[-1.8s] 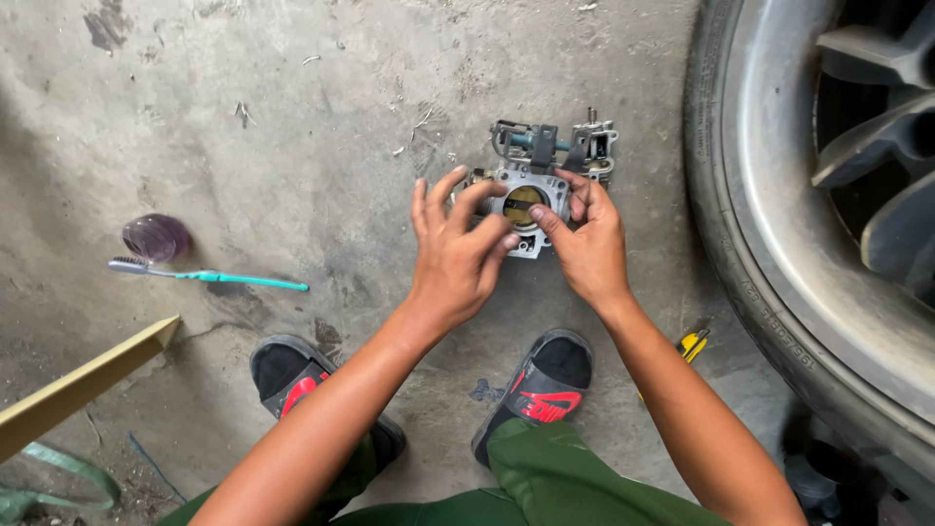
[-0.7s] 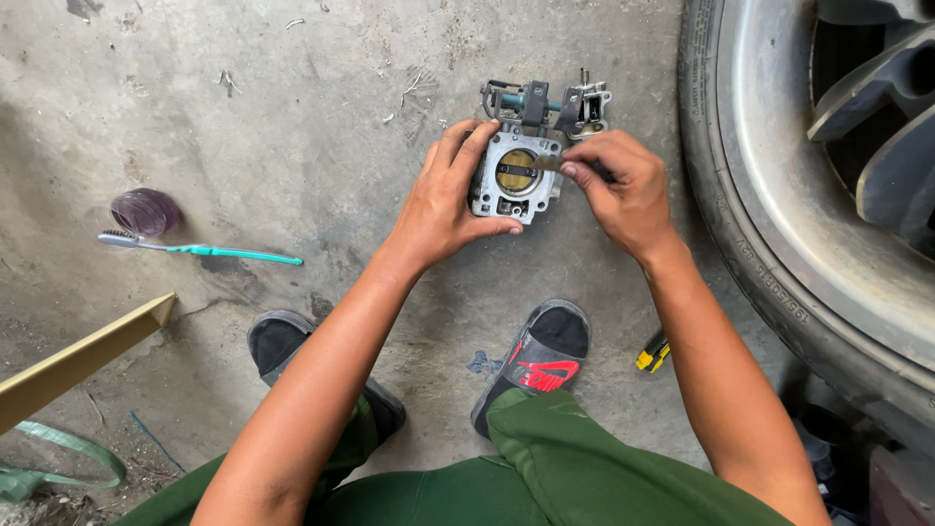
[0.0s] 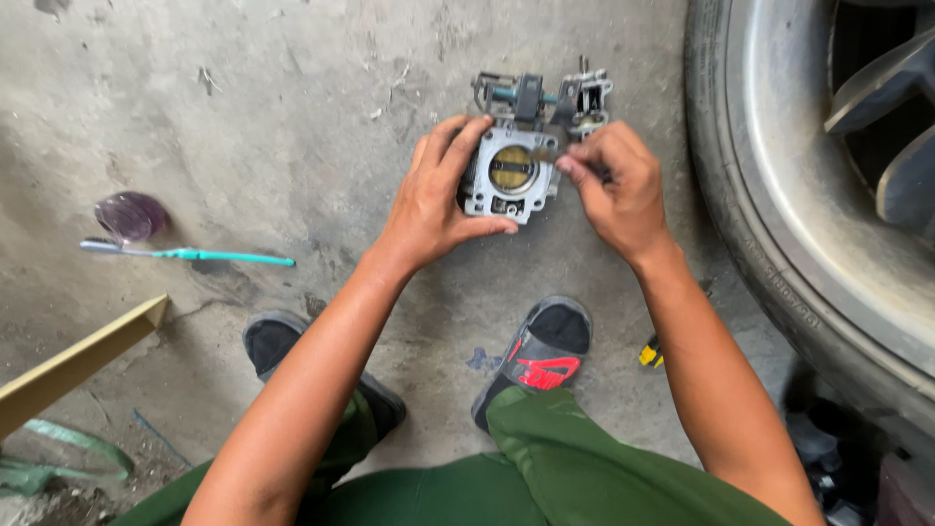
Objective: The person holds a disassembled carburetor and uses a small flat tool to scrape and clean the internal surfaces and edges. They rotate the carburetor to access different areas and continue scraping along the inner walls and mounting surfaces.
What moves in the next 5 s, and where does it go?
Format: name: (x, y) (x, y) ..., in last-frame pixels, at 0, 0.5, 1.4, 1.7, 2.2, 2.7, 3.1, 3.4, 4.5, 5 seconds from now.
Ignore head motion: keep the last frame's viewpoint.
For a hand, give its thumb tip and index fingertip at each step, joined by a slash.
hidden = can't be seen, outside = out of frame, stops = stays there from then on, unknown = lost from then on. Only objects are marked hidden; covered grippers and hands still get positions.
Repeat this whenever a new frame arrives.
flat metal blade with red dot: (552, 155) (548, 188) (557, 196) (555, 208) (561, 209) (547, 228) (540, 244) (544, 254) (535, 250) (537, 245)
left hand: (529, 231)/(498, 100) (531, 225)/(500, 96) (528, 229)/(499, 98) (528, 230)/(499, 100) (515, 254)/(489, 98) (521, 235)/(509, 172) (509, 230)/(506, 196) (511, 230)/(506, 199) (505, 237)/(504, 199) (501, 235)/(498, 198)
right hand: (563, 165)/(581, 163) (557, 187)/(577, 183) (559, 197)/(577, 194) (565, 207)/(579, 202) (565, 222)/(578, 208) (545, 250)/(538, 225) (522, 245)/(537, 224) (523, 241)/(539, 236) (520, 240)/(524, 227) (523, 235)/(523, 223)

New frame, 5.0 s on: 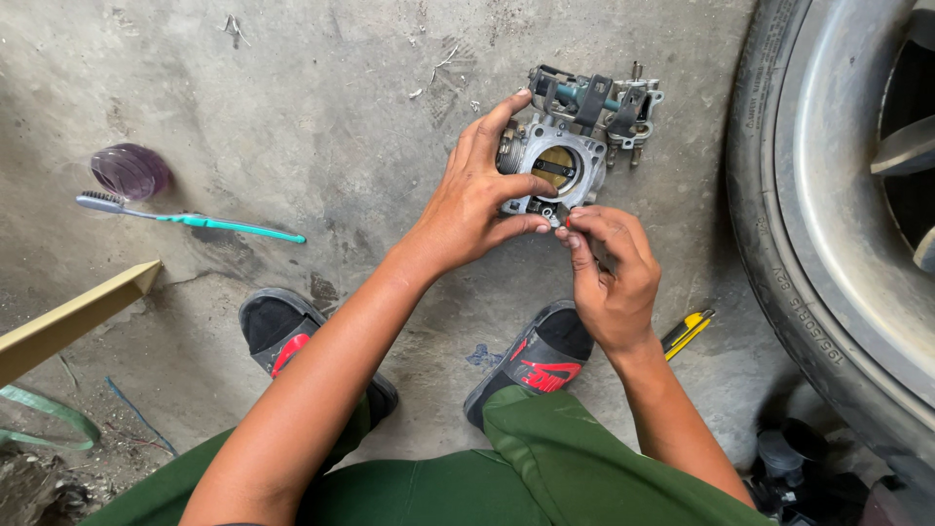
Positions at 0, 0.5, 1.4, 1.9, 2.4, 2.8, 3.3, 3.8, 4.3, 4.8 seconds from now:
flat metal blade with red dot: (587, 245) (595, 240) (640, 220) (645, 215) (654, 216) (641, 220) (629, 215) (586, 208) (555, 206) (530, 196)
left hand: (547, 231)/(552, 192) (547, 233)/(553, 193) (546, 235)/(550, 197) (544, 208)/(538, 213) (545, 206)/(532, 204) (557, 197)/(564, 182) (529, 155)/(490, 144) (569, 247)/(524, 68) (546, 227)/(515, 83) (525, 204)/(514, 94)
right hand: (573, 234)/(576, 221) (582, 232)/(588, 224) (623, 217)/(628, 200) (632, 208)/(639, 195) (641, 208)/(648, 195) (632, 213)/(639, 202) (637, 212)/(643, 203) (593, 217)/(596, 206) (560, 221)/(576, 203) (538, 208)/(540, 200)

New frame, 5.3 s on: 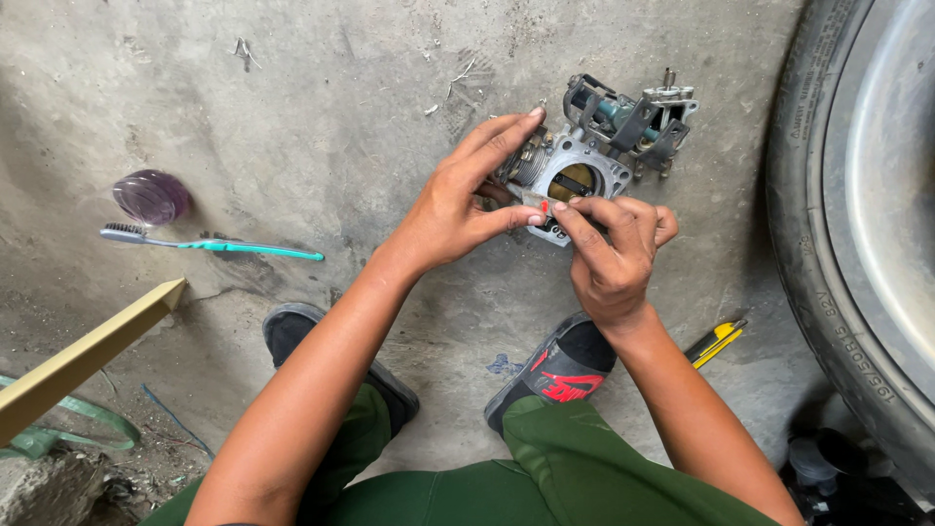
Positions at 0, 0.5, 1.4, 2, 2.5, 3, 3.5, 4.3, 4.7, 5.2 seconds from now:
flat metal blade with red dot: (552, 206) (553, 200) (566, 176) (575, 169) (563, 215) (549, 222) (549, 215) (546, 211) (544, 211) (544, 197)
left hand: (541, 225)/(539, 112) (544, 214)/(548, 114) (559, 183)/(543, 119) (565, 170)/(541, 134) (549, 258)/(532, 129) (548, 243)/(538, 133) (547, 229)/(539, 133) (551, 224)/(539, 122) (544, 224)/(536, 117) (546, 210)/(534, 121)
right hand: (579, 227)/(556, 206) (582, 220)/(557, 199) (593, 203)/(572, 175) (590, 192)/(584, 174) (578, 227)/(575, 213) (567, 234)/(553, 220) (579, 233)/(560, 210) (579, 231)/(558, 209) (572, 227)/(555, 208) (570, 219)/(556, 199)

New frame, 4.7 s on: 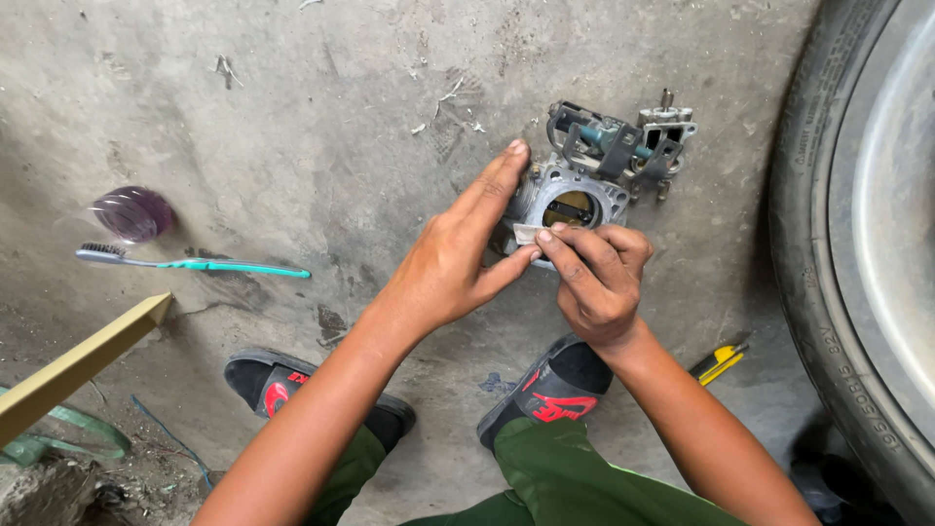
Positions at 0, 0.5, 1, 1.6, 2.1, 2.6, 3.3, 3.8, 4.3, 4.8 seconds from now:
flat metal blade with red dot: (533, 235) (533, 221) (538, 209) (542, 212) (547, 200) (547, 200) (583, 180) (633, 195) (555, 293) (659, 220)
left hand: (530, 251)/(520, 144) (533, 237)/(519, 147) (539, 222)/(522, 147) (543, 228)/(545, 161) (547, 217)/(545, 162) (548, 213)/(545, 162) (556, 210)/(545, 166) (560, 211)/(553, 158) (537, 282)/(541, 279) (549, 278)/(481, 148)
right hand: (562, 252)/(544, 234) (561, 244)/(544, 225) (566, 235)/(550, 212) (574, 235)/(554, 212) (579, 231)/(558, 204) (584, 229)/(562, 200) (610, 207)/(601, 185) (640, 212)/(646, 192) (573, 314)/(567, 291) (667, 229)/(670, 203)

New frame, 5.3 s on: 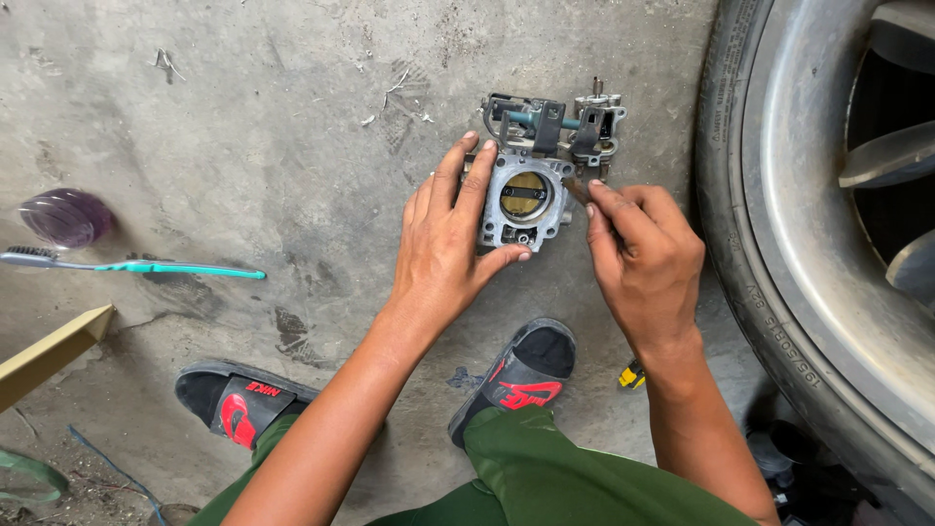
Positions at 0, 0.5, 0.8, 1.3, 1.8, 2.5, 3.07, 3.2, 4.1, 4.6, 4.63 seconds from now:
flat metal blade with red dot: (581, 193) (589, 221) (581, 206) (589, 217) (581, 201) (581, 186) (590, 181) (584, 187) (577, 183) (575, 190) (571, 193)
right hand: (595, 208)/(594, 184) (593, 216)/(588, 200) (588, 211)/(587, 199) (596, 208)/(594, 196) (589, 201)/(589, 189) (601, 194)/(597, 180) (607, 187)/(608, 176) (602, 194)/(604, 182) (588, 192)/(591, 180) (583, 204)/(588, 193) (579, 206)/(585, 195)

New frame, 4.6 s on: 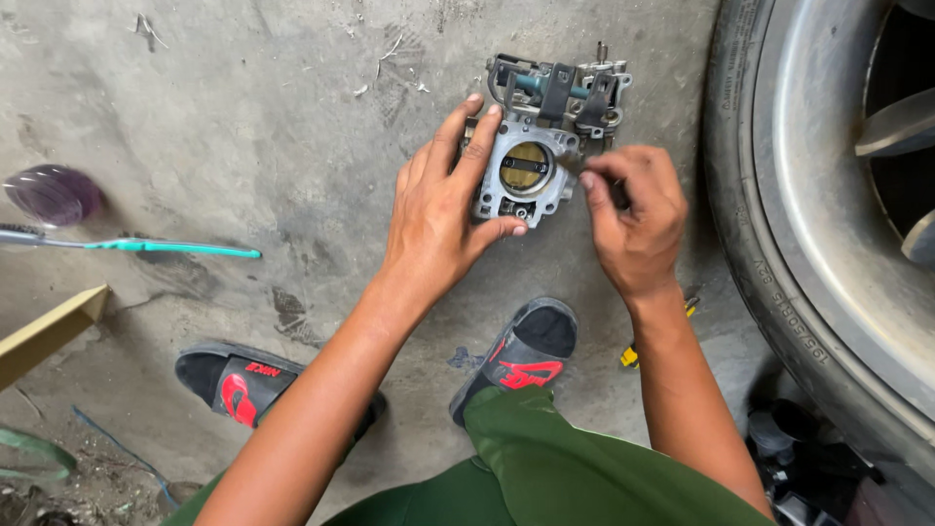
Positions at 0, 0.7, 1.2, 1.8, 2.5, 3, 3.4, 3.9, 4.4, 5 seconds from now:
flat metal blade with red dot: (577, 165) (561, 186) (564, 189) (554, 210) (565, 190) (571, 182) (559, 196) (561, 193) (559, 195) (551, 204)
right hand: (585, 178)/(592, 167) (574, 193)/(584, 182) (574, 199)/(584, 189) (562, 207)/(571, 199) (568, 205)/(577, 196) (575, 197)/(582, 191) (569, 202)/(579, 193) (568, 204)/(576, 195) (561, 209)/(571, 198) (561, 209)/(571, 200)

